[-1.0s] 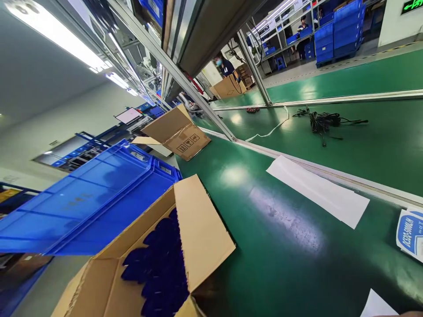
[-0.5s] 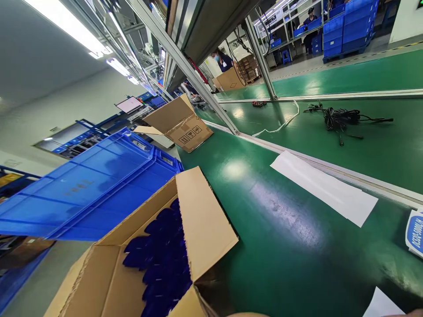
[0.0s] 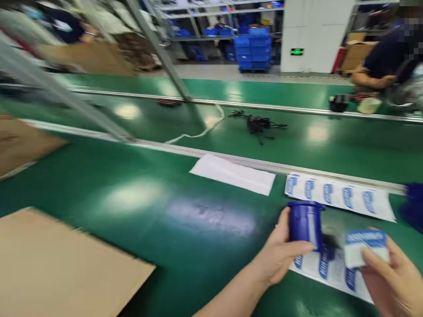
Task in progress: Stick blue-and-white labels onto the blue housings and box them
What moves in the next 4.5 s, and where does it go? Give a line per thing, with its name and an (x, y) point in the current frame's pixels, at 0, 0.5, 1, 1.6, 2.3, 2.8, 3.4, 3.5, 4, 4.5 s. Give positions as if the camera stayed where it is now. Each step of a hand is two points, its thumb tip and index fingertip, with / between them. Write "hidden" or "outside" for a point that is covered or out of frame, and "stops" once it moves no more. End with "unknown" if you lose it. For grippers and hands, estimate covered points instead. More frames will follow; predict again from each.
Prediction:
dark blue plastic housing: (305, 225) (309, 225) (312, 229) (313, 229) (313, 230) (314, 231) (314, 234) (312, 235) (314, 231) (307, 225)
blue-and-white label: hidden (344, 248) (342, 248) (342, 248) (341, 247) (342, 248) (340, 249) (334, 254) (344, 247) (323, 240)
left hand: (317, 253)/(297, 208) (315, 232)/(300, 198) (314, 233)/(301, 203) (315, 235)/(302, 203) (315, 234)/(301, 204) (323, 245)/(302, 203) (323, 240)/(304, 204) (319, 234)/(302, 205) (336, 264)/(300, 203) (310, 224)/(306, 213)

